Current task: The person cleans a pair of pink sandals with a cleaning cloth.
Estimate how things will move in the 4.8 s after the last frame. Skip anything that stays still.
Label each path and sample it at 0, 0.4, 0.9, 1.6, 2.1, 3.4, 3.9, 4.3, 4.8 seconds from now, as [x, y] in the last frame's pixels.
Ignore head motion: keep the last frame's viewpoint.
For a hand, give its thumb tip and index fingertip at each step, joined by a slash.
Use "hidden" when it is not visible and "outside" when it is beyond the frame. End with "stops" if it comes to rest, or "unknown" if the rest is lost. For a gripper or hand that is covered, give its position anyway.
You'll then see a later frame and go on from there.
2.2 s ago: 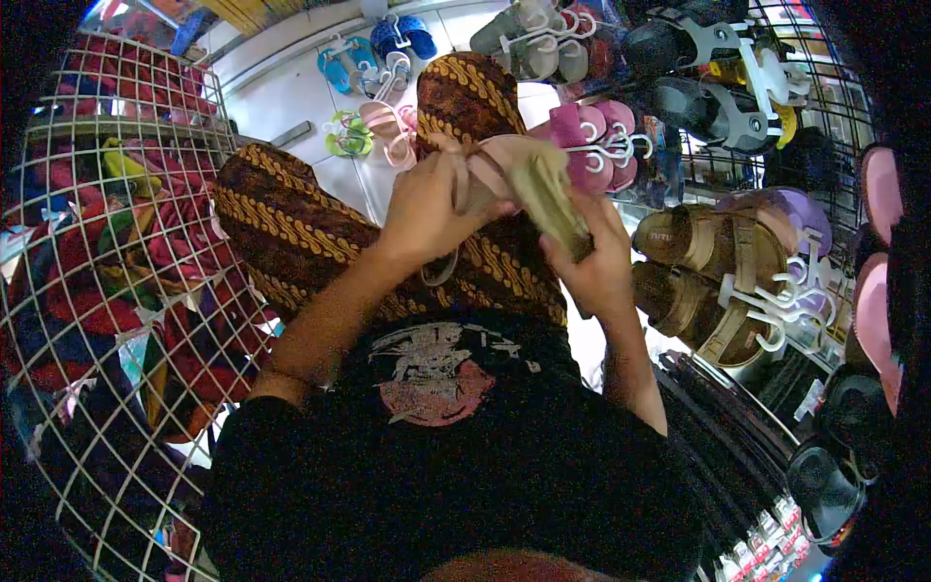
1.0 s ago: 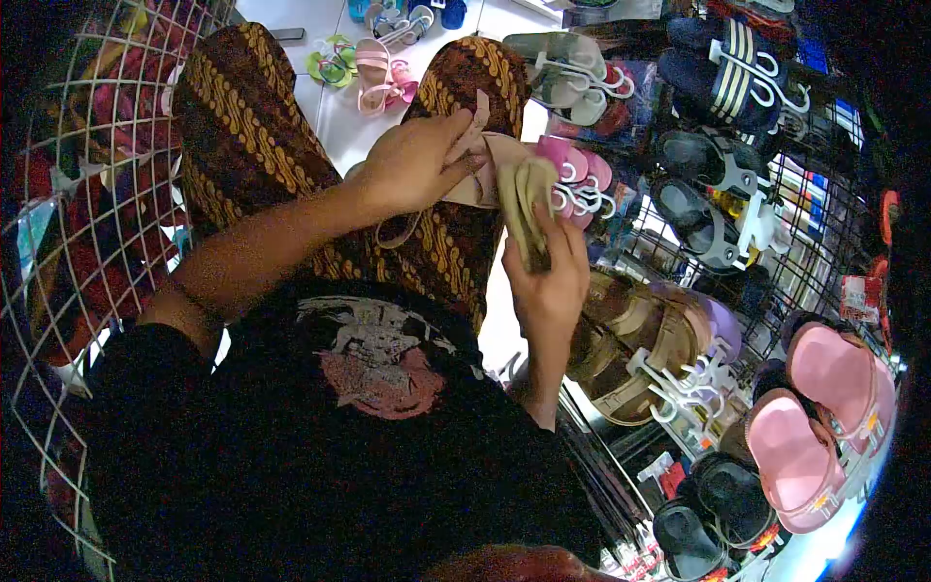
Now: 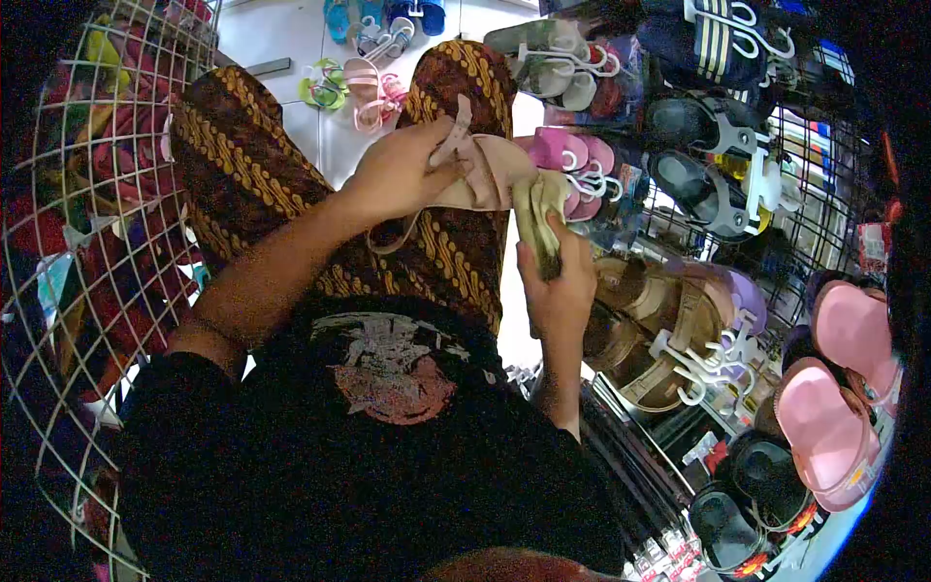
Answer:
pale pink strappy sandal: [468, 175] [470, 176] [439, 182] [451, 166] [467, 162] [441, 240] stops
folded yellow-green cleaning cloth: [540, 218] [541, 194] [548, 183] [482, 207] [478, 224] [512, 198] [536, 188] [533, 171] [526, 144]
left hand: [463, 167]/[447, 136] [466, 176]/[457, 141] [437, 159]/[452, 146] [443, 154]/[446, 149] [451, 161]/[458, 146] [437, 220]/[449, 205] [440, 214]/[445, 211] [455, 176]/[462, 183] [452, 179]/[455, 181]
right hand: [529, 245]/[555, 215] [530, 230]/[551, 198] [528, 205]/[573, 174] [481, 253]/[500, 204] [481, 281]/[495, 226] [505, 234]/[536, 198] [525, 220]/[561, 191] [522, 189]/[558, 168] [514, 170]/[551, 145]

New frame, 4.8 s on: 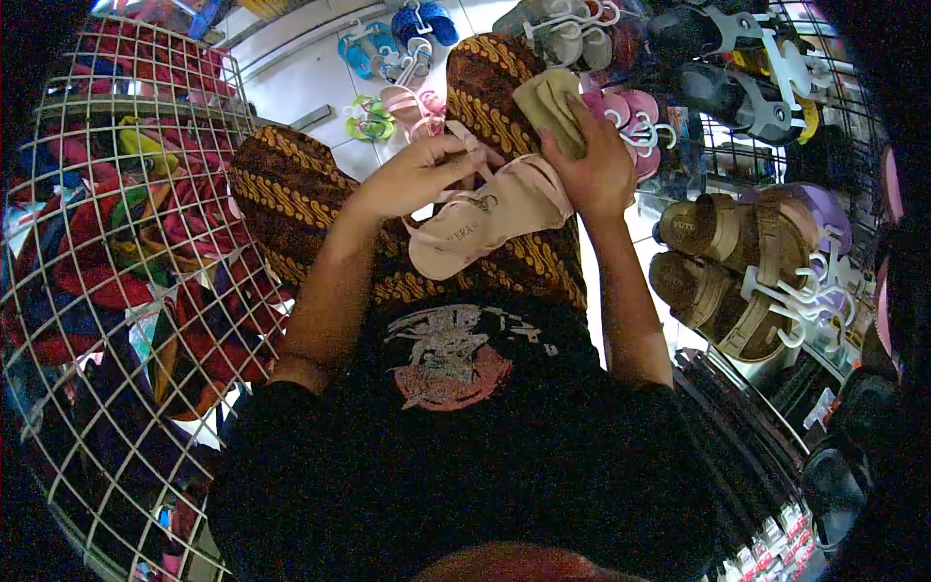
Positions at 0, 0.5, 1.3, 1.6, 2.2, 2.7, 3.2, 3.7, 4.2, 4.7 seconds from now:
pale pink strappy sandal: [492, 215] [496, 221] [524, 204] [508, 205] [511, 204] [505, 205] [508, 207] [501, 218] [505, 204] [518, 177]
folded yellow-green cleaning cloth: [553, 111] [551, 110] [631, 221] [555, 250] [594, 236] [583, 236] [575, 240] [554, 237] [590, 237] [582, 275]
left hand: [483, 160]/[492, 163] [490, 189]/[495, 167] [504, 198]/[506, 172] [497, 186]/[506, 165] [490, 183]/[498, 166] [497, 194]/[506, 174] [498, 200]/[509, 181] [498, 206]/[504, 195] [495, 176]/[497, 165] [447, 114]/[471, 122]
right hand: [550, 139]/[576, 104] [549, 139]/[573, 101] [658, 198]/[603, 174] [540, 254]/[533, 213] [632, 214]/[561, 189] [609, 207]/[551, 187] [599, 207]/[542, 191] [559, 203]/[531, 195] [618, 205]/[559, 196] [590, 283]/[543, 260]

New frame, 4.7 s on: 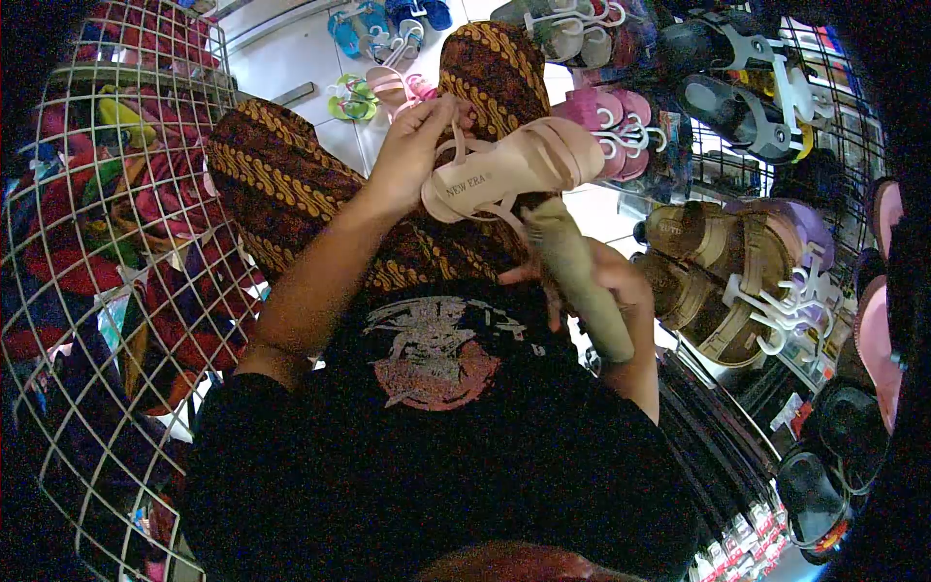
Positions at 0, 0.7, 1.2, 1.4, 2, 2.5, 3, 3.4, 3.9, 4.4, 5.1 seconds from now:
pale pink strappy sandal: [512, 169] [518, 159] [510, 155] [512, 153] [523, 146] [517, 150] [524, 146] [510, 142] [511, 131] [505, 134] [515, 139]
folded yellow-green cleaning cloth: [573, 274] [509, 200] [567, 175] [560, 169] [565, 169] [567, 172] [568, 176] [601, 168] [543, 220] [538, 228] [570, 195]
left hand: [445, 98]/[468, 109] [463, 113]/[474, 118] [465, 111]/[477, 107] [465, 139]/[484, 126] [515, 179]/[539, 124] [530, 158]/[561, 118] [520, 141]/[573, 85] [518, 135]/[470, 79] [512, 150]/[492, 89] [522, 184]/[545, 158] [500, 187]/[512, 112]
right hand: [583, 282]/[533, 255] [495, 241]/[544, 186] [537, 197]/[588, 174] [534, 188]/[576, 178] [543, 184]/[575, 168] [547, 193]/[573, 162] [561, 187]/[573, 166] [562, 192]/[630, 154] [552, 260]/[560, 197] [531, 235]/[548, 191] [558, 230]/[589, 190]

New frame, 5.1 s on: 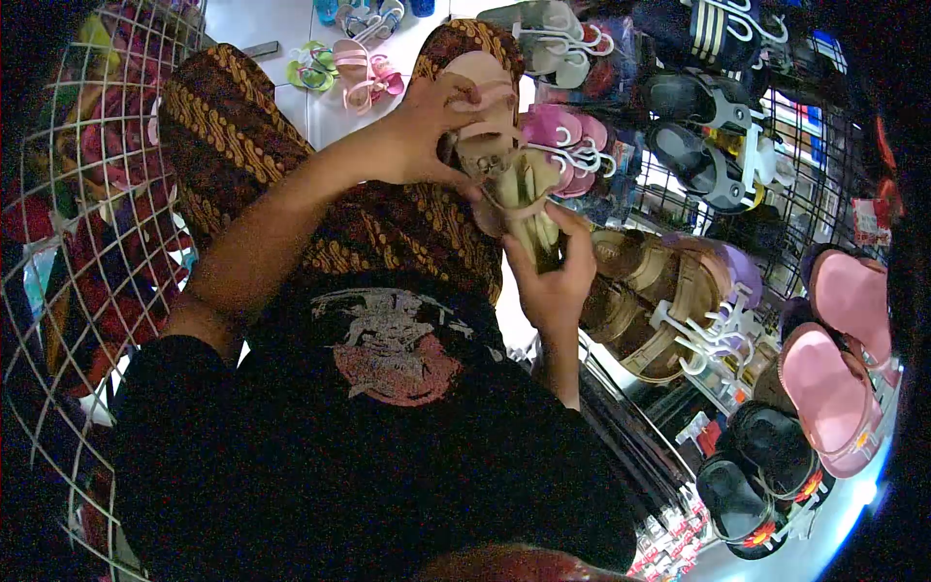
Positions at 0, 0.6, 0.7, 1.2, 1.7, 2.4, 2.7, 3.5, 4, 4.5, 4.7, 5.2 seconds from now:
pale pink strappy sandal: [486, 143] [494, 151] [496, 152] [498, 152] [499, 153] [429, 149] [438, 143] [428, 160] [429, 163] [430, 158] [431, 153] [418, 164]
folded yellow-green cleaning cloth: [531, 207] [534, 243] [534, 258] [536, 297] [551, 300] [510, 218] [453, 217] [525, 220] [503, 188] [532, 155] [483, 145] [469, 126]
left hand: [460, 186]/[491, 116] [471, 154]/[466, 121] [471, 156]/[464, 123] [471, 157]/[471, 122] [485, 162]/[501, 119] [442, 59]/[452, 67] [421, 37]/[498, 62] [434, 131]/[485, 69] [430, 141]/[489, 69] [438, 91]/[470, 70] [423, 81]/[481, 55] [404, 76]/[471, 60]
right hand: [512, 237]/[551, 205] [534, 256]/[549, 230] [538, 254]/[545, 234] [561, 270]/[525, 267] [566, 311]/[557, 270] [501, 261]/[518, 221] [467, 263]/[476, 214] [522, 271]/[538, 211] [483, 226]/[531, 193] [488, 190]/[537, 158] [473, 186]/[512, 151] [459, 175]/[498, 129]

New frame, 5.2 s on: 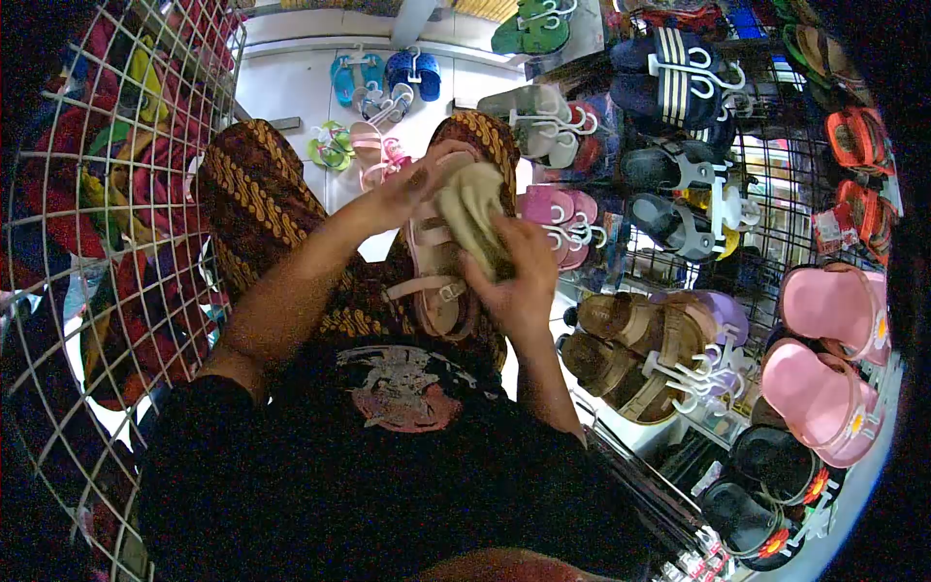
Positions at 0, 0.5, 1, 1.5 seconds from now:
pale pink strappy sandal: [436, 247] [403, 246] [406, 269] [408, 262]
folded yellow-green cleaning cloth: [476, 215] [530, 236] [480, 231] [524, 199]
left hand: [427, 178]/[476, 159] [453, 144]/[471, 191] [473, 202]/[479, 211] [466, 180]/[468, 205]
right hand: [469, 256]/[498, 217] [521, 238]/[563, 214] [491, 258]/[499, 221] [513, 213]/[537, 199]

